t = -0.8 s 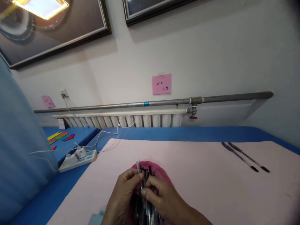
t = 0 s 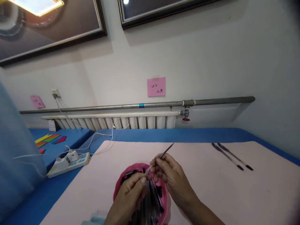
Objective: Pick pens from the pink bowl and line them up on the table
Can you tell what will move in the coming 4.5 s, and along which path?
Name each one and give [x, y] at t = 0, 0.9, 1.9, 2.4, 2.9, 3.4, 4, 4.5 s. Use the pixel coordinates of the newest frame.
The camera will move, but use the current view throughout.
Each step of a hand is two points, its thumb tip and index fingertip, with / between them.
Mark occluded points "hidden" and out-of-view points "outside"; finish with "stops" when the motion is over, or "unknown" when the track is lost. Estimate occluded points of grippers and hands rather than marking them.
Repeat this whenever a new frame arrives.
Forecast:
clear gel pen with black ink: [159, 158] [117, 166] [124, 174] [126, 170] [126, 168] [127, 168] stops
left hand: [147, 176]/[151, 179] [119, 162]/[122, 158] [122, 162]/[122, 163] [124, 163]/[123, 159] [129, 166]/[127, 162] stops
right hand: [157, 157]/[156, 161] [157, 165]/[155, 169] [162, 188]/[155, 189] [159, 185]/[154, 191] [149, 171]/[148, 172] stops

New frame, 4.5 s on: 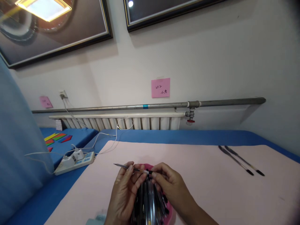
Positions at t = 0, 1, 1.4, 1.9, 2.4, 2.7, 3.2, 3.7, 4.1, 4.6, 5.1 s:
clear gel pen with black ink: [133, 169] [134, 169] [134, 170] [134, 170] [134, 171] [135, 172] [135, 172] [118, 168] [121, 172] [122, 170] [142, 179]
left hand: [134, 166]/[132, 163] [135, 167]/[134, 163] [136, 168]/[134, 163] [136, 167]/[135, 164] [137, 167]/[136, 164] [137, 167]/[136, 163] [137, 167]/[136, 165] [124, 164]/[123, 160] [128, 164]/[128, 166] [131, 164]/[130, 168] [144, 170]/[149, 176]
right hand: [152, 173]/[152, 175] [151, 177]/[150, 179] [151, 178]/[151, 184] [149, 181]/[150, 184] [148, 182]/[150, 188] [148, 178]/[150, 187] [148, 184]/[149, 188] [158, 168]/[158, 173] [160, 169]/[155, 172] [149, 168]/[145, 172] [156, 162]/[154, 159]

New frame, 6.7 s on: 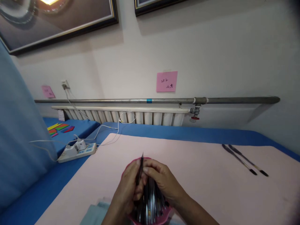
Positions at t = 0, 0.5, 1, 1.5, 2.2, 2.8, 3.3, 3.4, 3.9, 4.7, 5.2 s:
clear gel pen with black ink: [140, 173] [125, 161] [120, 164] [126, 167] [124, 166] [155, 181] [154, 181] [154, 181] [153, 180] [148, 171] [154, 172]
black pen grip: [142, 164] [126, 157] [121, 160] [127, 164] [126, 162] [158, 177] [157, 178] [156, 178] [156, 176] [149, 167] [155, 170]
left hand: [139, 158]/[145, 170] [127, 157]/[130, 159] [125, 164]/[126, 169] [127, 171]/[129, 175] [130, 167]/[129, 174] [158, 183]/[162, 188] [157, 183]/[160, 188] [157, 183]/[160, 188] [156, 182]/[157, 189] [154, 169]/[152, 179] [160, 171]/[159, 182]
right hand: [144, 165]/[140, 165] [159, 160]/[155, 161] [156, 168]/[152, 171] [157, 168]/[155, 173] [168, 171]/[163, 175] [164, 183]/[158, 186] [166, 190]/[163, 190] [165, 189]/[163, 190] [162, 183]/[159, 181] [159, 169]/[154, 168] [160, 159]/[158, 156]

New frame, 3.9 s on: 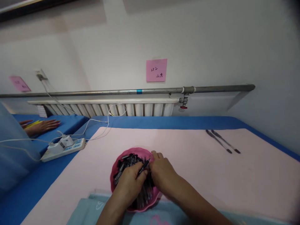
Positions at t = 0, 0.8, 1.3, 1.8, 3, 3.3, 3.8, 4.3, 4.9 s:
clear gel pen with black ink: [143, 167] [138, 160] [144, 161] [144, 160] [143, 160] stops
black pen grip: [146, 164] [139, 155] [145, 158] [144, 158] hidden hidden [143, 157] stops
left hand: [146, 169]/[147, 175] [144, 157]/[142, 167] [149, 159]/[149, 168] [147, 158]/[148, 168] [147, 159]/[149, 168] [147, 159]/[149, 168] [146, 159]/[147, 168] stops
right hand: [152, 169]/[150, 167] [148, 157]/[143, 157] [149, 148]/[147, 144] [146, 152]/[146, 146] [144, 152]/[146, 155] [144, 151]/[146, 156] [144, 151]/[144, 154] stops

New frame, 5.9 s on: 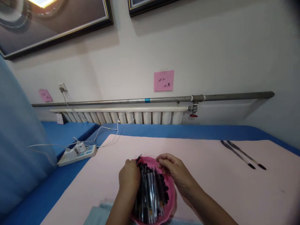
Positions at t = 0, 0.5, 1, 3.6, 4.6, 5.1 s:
clear gel pen with black ink: [137, 162] [138, 161] [150, 168] [230, 156] stops
black pen grip: [138, 159] [140, 159] [152, 166] hidden hidden hidden
left hand: [136, 166]/[135, 166] [136, 164]/[137, 166] [157, 173]/[157, 178] unknown
right hand: [159, 161]/[157, 160] [159, 160]/[156, 161] [162, 154]/[160, 152] [258, 189]/[255, 194] outside outside

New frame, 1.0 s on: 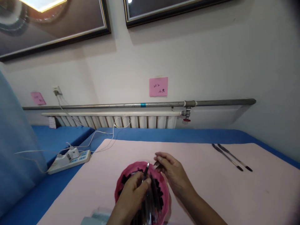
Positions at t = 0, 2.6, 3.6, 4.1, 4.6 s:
clear gel pen with black ink: [145, 173] [220, 158] stops
right hand: [156, 158]/[155, 156] [244, 190]/[242, 195] outside outside [219, 208]/[222, 220]

